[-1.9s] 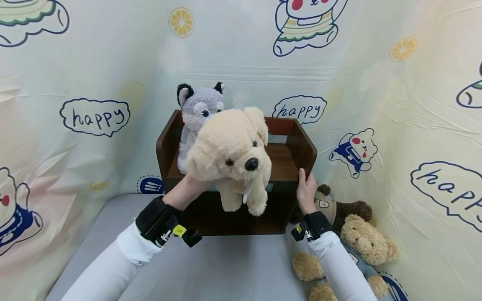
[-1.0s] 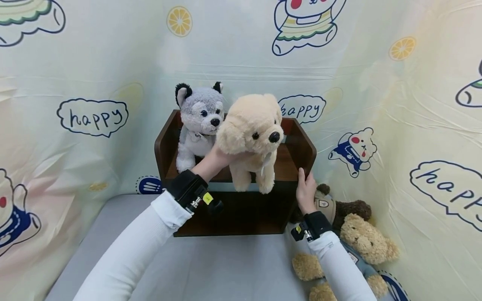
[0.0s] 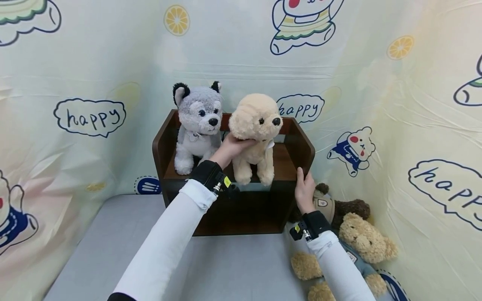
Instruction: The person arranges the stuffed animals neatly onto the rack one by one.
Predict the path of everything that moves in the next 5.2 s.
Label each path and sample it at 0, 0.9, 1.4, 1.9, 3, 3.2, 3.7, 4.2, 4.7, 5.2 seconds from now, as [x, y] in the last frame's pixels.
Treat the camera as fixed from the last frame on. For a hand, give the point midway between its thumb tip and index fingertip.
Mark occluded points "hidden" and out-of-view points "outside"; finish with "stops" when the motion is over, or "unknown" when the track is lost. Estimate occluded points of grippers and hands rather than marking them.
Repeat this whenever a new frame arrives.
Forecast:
cream plush puppy: [255, 138] [265, 132] stops
left hand: [247, 132] [244, 138] [242, 148] [238, 158] [230, 188] [226, 193] [210, 206] [194, 216] [181, 216] [169, 212]

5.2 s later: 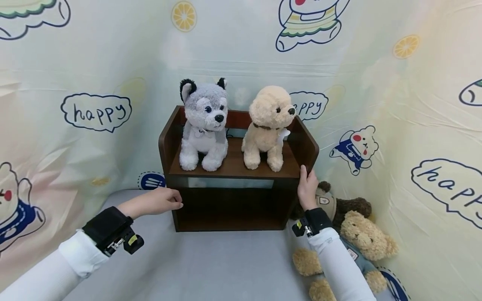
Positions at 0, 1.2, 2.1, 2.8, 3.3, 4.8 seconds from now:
left hand: [174, 207] [158, 169] [160, 161] unknown
right hand: [296, 166] [296, 166] [296, 164] [297, 168] [297, 169] [311, 200]

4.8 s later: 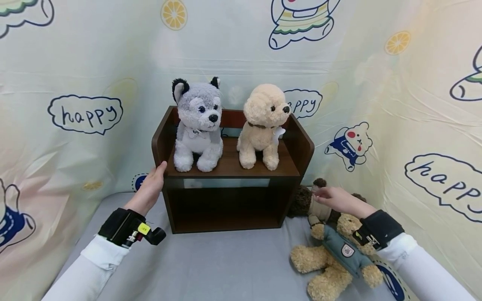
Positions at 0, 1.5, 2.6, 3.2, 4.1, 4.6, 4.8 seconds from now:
right hand: [308, 198] [347, 221] [369, 237] [376, 246] [364, 249] [358, 256] [355, 254]

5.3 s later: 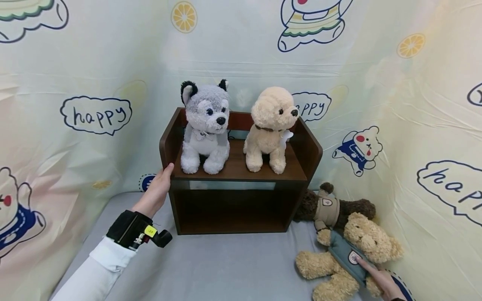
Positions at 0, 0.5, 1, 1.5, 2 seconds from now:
right hand: [362, 263] [360, 264] [360, 261] [358, 259] [358, 244]

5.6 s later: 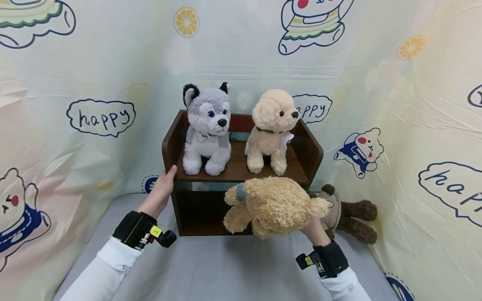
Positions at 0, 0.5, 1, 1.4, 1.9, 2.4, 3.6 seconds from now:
tan teddy bear in blue-green shirt: [269, 207] [251, 206] [235, 206] [227, 209] [220, 211] [214, 207] [210, 200]

